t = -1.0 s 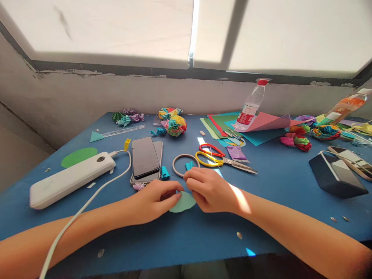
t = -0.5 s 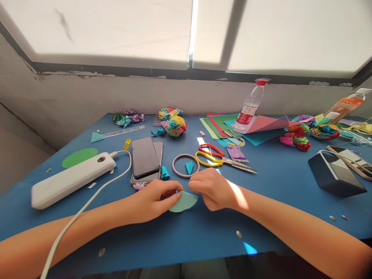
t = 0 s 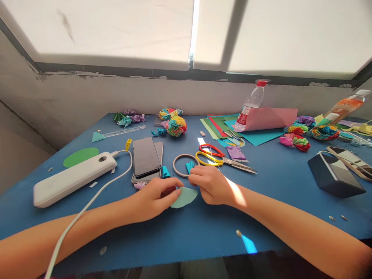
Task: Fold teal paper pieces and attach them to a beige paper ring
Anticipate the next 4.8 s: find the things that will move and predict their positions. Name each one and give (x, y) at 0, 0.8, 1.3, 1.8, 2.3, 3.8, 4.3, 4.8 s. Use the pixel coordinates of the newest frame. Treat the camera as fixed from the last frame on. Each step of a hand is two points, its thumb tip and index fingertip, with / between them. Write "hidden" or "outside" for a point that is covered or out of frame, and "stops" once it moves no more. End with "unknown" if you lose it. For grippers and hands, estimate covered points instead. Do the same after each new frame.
light teal folded paper circle: (184, 197) (181, 182) (182, 181) (184, 179) (184, 187) (190, 188) (186, 190) (205, 174)
left hand: (182, 192)/(183, 198) (178, 180)/(178, 174) (177, 176)/(172, 182) (179, 182)/(177, 185) (173, 191)/(171, 191) (183, 189)/(180, 196) (184, 191)/(181, 198) (182, 193)/(176, 200)
right hand: (202, 184)/(200, 190) (187, 179)/(184, 180) (188, 178)/(187, 175) (189, 175)/(187, 173) (188, 192)/(179, 191) (194, 186)/(184, 189) (195, 188)/(183, 193) (195, 168)/(199, 172)

